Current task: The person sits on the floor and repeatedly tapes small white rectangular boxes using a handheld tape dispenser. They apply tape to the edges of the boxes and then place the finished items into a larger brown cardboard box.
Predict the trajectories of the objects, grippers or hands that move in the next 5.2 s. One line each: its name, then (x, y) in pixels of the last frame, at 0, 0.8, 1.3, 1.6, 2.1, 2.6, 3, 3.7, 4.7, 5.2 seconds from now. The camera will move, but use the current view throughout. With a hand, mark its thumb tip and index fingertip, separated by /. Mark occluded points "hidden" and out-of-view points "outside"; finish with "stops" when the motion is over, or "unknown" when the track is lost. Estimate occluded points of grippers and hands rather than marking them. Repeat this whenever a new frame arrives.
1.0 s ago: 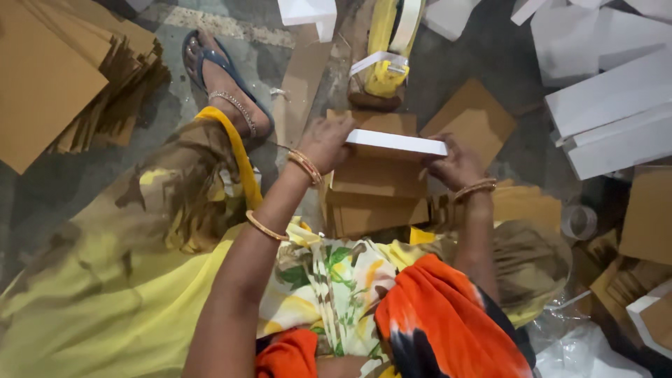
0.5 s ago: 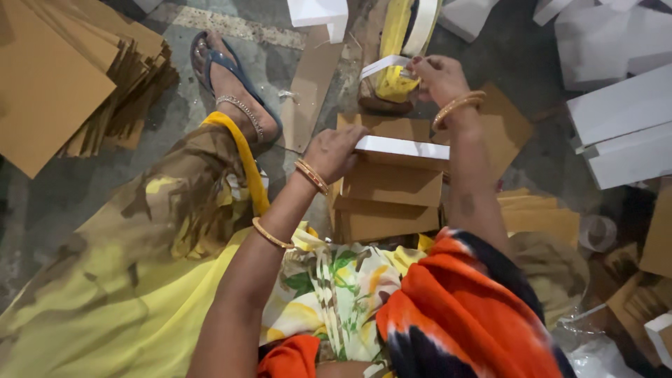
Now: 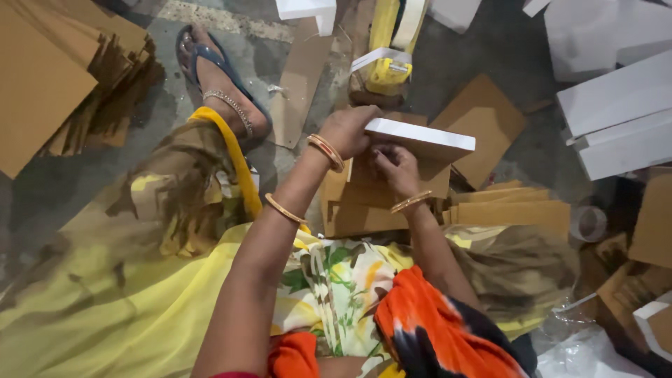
white and brown cardboard box: (416, 145) (415, 149) (411, 151) (407, 160) (409, 157) (408, 164) (411, 160) (173, 183) (286, 168) (390, 155)
left hand: (369, 134)/(377, 116) (363, 142)/(373, 120) (361, 149)/(369, 118) (359, 164)/(365, 136) (354, 160)/(360, 129) (367, 159)/(374, 135) (355, 162)/(362, 131) (358, 161)/(350, 131) (365, 160)/(355, 114) (296, 169)/(282, 146)
right hand: (375, 155)/(374, 150) (402, 116)/(413, 100) (386, 97)/(408, 61) (378, 111)/(383, 97) (372, 116)/(371, 113) (374, 123)/(370, 117) (385, 127)/(395, 104) (429, 209)/(429, 142) unknown

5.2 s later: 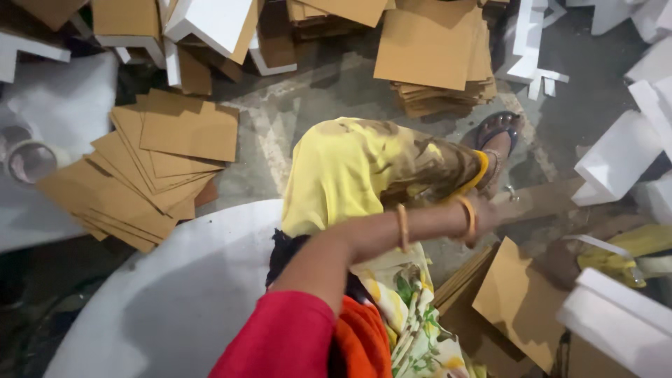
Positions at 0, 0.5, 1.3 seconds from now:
white and brown cardboard box: (622, 331) (600, 328) hidden
left hand: (471, 246)/(481, 225) (205, 36)/(189, 38) unknown
right hand: (408, 289)/(432, 276) (331, 310)/(345, 302) (334, 309)/(344, 303)

